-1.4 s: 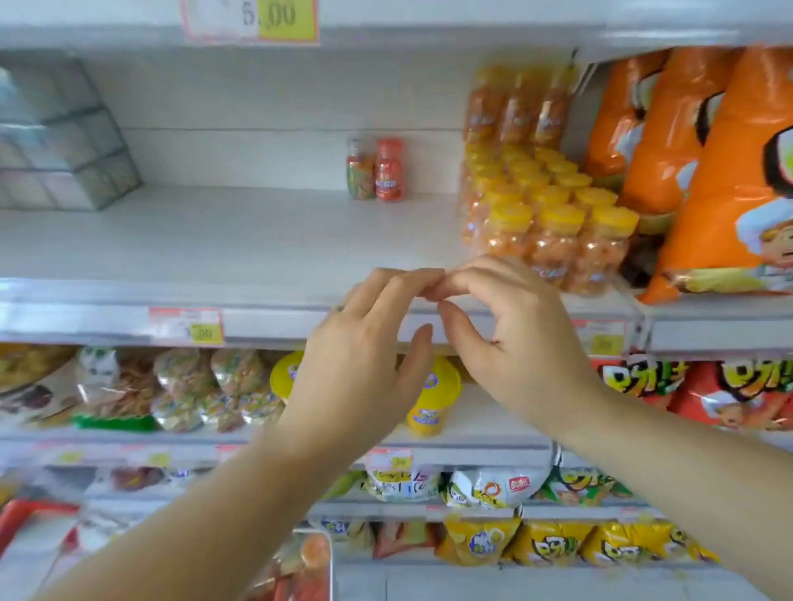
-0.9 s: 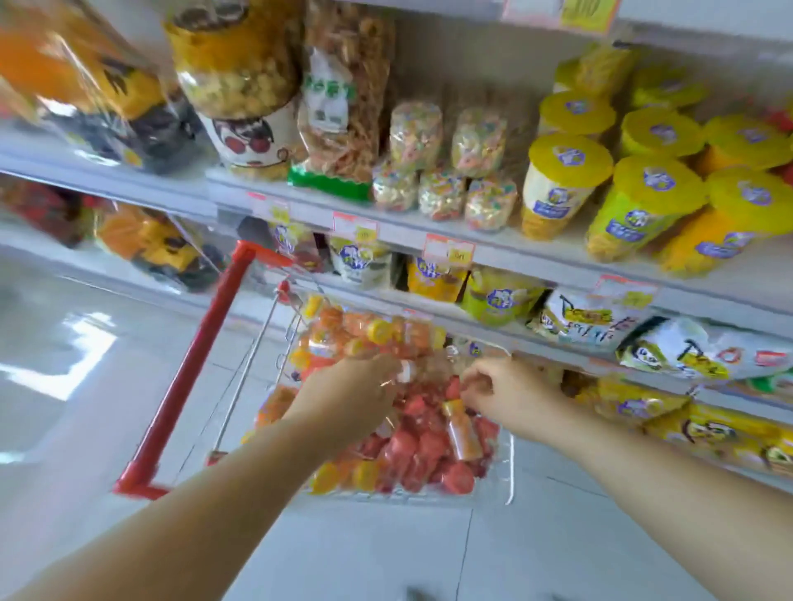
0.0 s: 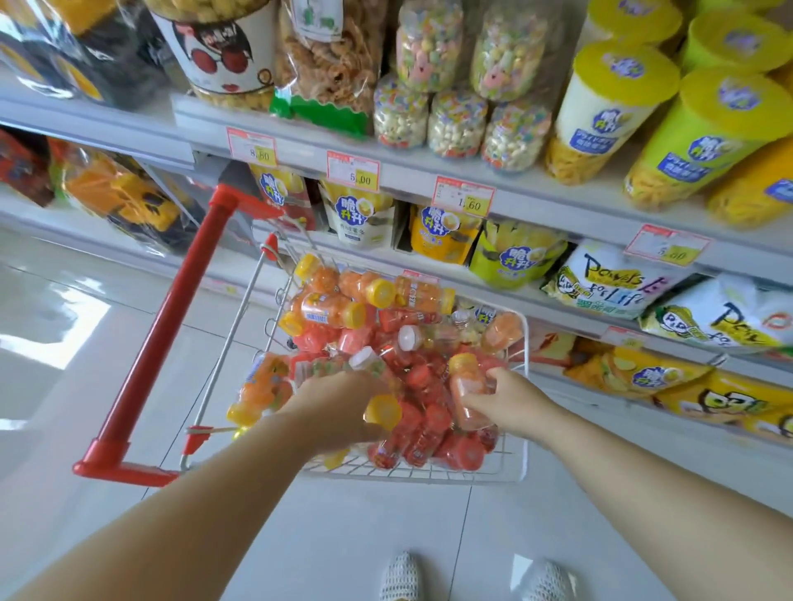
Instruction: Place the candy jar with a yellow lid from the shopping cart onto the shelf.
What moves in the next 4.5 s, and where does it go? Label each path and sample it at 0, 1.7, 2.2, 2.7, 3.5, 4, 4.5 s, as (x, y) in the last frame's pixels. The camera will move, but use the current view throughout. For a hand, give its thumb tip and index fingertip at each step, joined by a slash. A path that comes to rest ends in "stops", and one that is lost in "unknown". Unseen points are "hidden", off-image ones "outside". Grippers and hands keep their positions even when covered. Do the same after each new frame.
orange candy jar with yellow lid: (374, 413) hidden hidden hidden hidden outside outside

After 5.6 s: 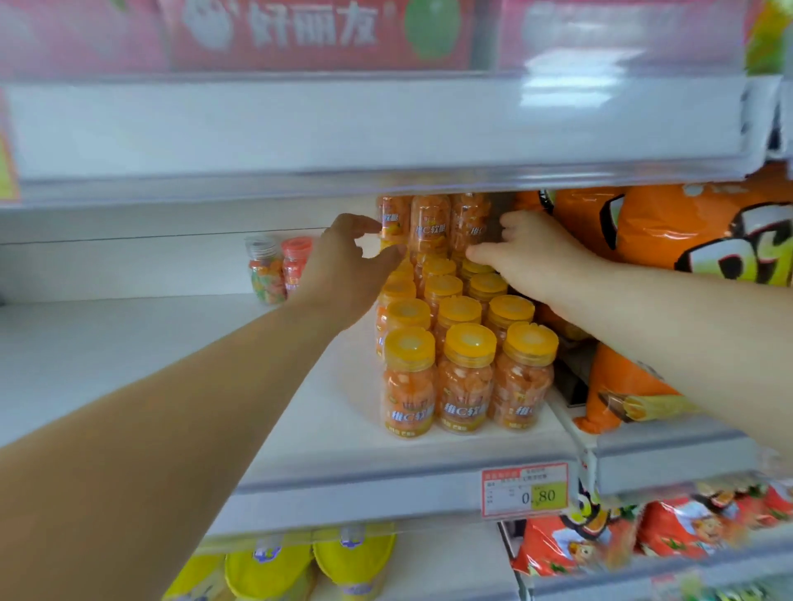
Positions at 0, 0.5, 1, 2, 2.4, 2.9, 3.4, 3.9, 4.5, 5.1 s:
orange candy jar with yellow lid: hidden hidden outside outside outside outside hidden (337, 310) (378, 199) (393, 209)
orange candy jar with yellow lid: hidden hidden hidden outside outside outside hidden (472, 314) (460, 213) (481, 224)
left hand: (402, 240)/(376, 220) outside outside outside outside outside outside (363, 266)/(377, 280) (405, 209)/(388, 187) (409, 229)/(382, 199)
right hand: (461, 253)/(483, 239) outside outside outside outside outside unknown

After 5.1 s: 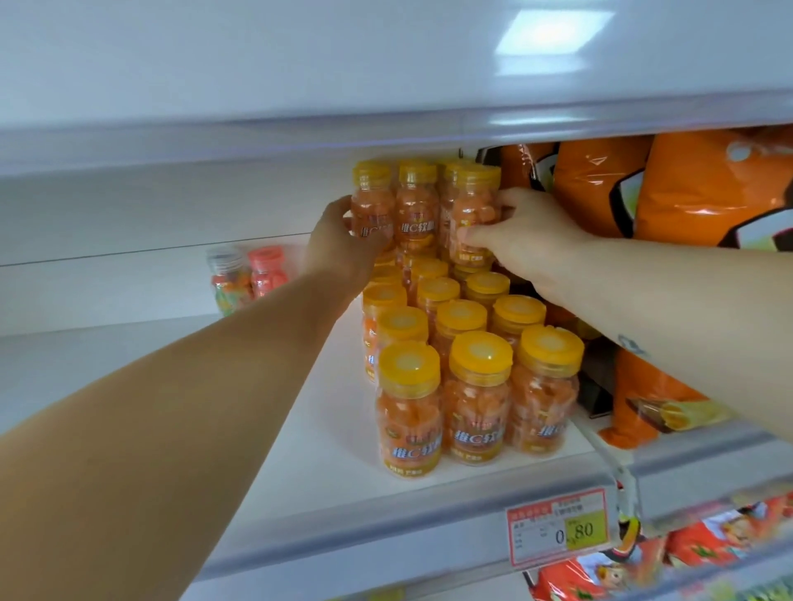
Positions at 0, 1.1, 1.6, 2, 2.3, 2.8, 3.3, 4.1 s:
left hand: (392, 230)/(359, 198) (385, 238)/(336, 206) (382, 249)/(339, 214) (380, 249)/(337, 216) (380, 252)/(335, 218) (322, 416)/(330, 356) outside outside
right hand: (447, 232)/(458, 208) (450, 255)/(466, 224) (455, 247)/(472, 231) (452, 250)/(468, 230) (450, 254)/(470, 234) (458, 389)/(447, 302) outside outside

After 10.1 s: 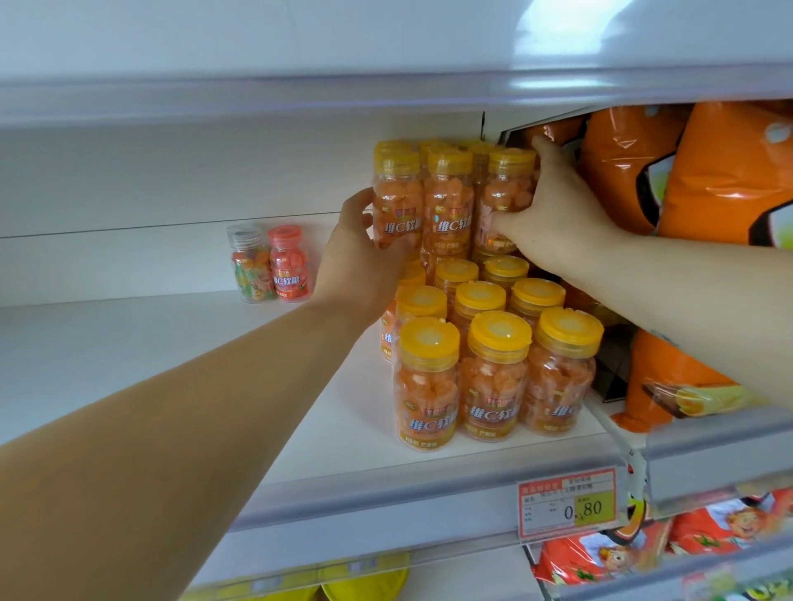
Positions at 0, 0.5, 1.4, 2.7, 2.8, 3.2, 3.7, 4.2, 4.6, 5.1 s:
orange candy jar with yellow lid: (507, 201) (499, 198) (495, 198) hidden hidden hidden hidden hidden (540, 257) hidden
orange candy jar with yellow lid: hidden hidden hidden outside outside outside outside outside outside (472, 283)
orange candy jar with yellow lid: hidden hidden hidden hidden outside outside outside outside outside (625, 271)
left hand: (411, 234)/(374, 189) (416, 236)/(372, 190) (416, 238)/(370, 190) outside outside outside outside outside outside (500, 267)/(509, 285)
right hand: (485, 214)/(521, 140) (478, 225)/(521, 136) (473, 249)/(510, 178) outside outside outside outside outside outside (587, 296)/(574, 262)

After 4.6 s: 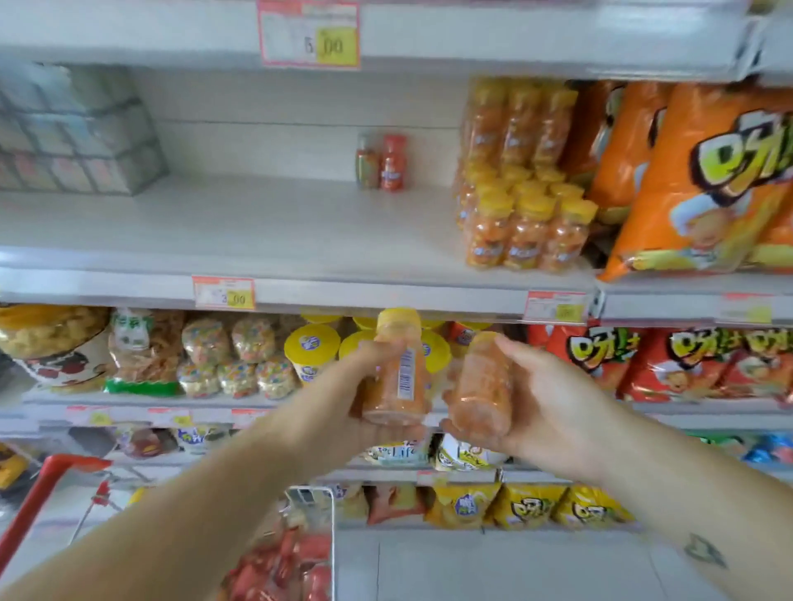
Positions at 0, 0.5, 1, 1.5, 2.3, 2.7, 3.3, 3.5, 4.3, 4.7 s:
orange candy jar with yellow lid: (396, 368) (532, 160) (528, 130) stops
orange candy jar with yellow lid: (483, 387) (607, 158) (571, 133) (563, 140) stops
left hand: (417, 360)/(428, 369) (544, 148)/(547, 159) (542, 149)/(527, 108) (537, 151)/(512, 111) (544, 154)/(506, 97) (524, 153)/(503, 104) stops
right hand: (487, 343)/(463, 361) (583, 167)/(580, 150) (549, 145)/(568, 105) (544, 149)/(568, 116) (536, 161)/(559, 130) (540, 163)/(559, 132) (539, 164)/(563, 132) stops

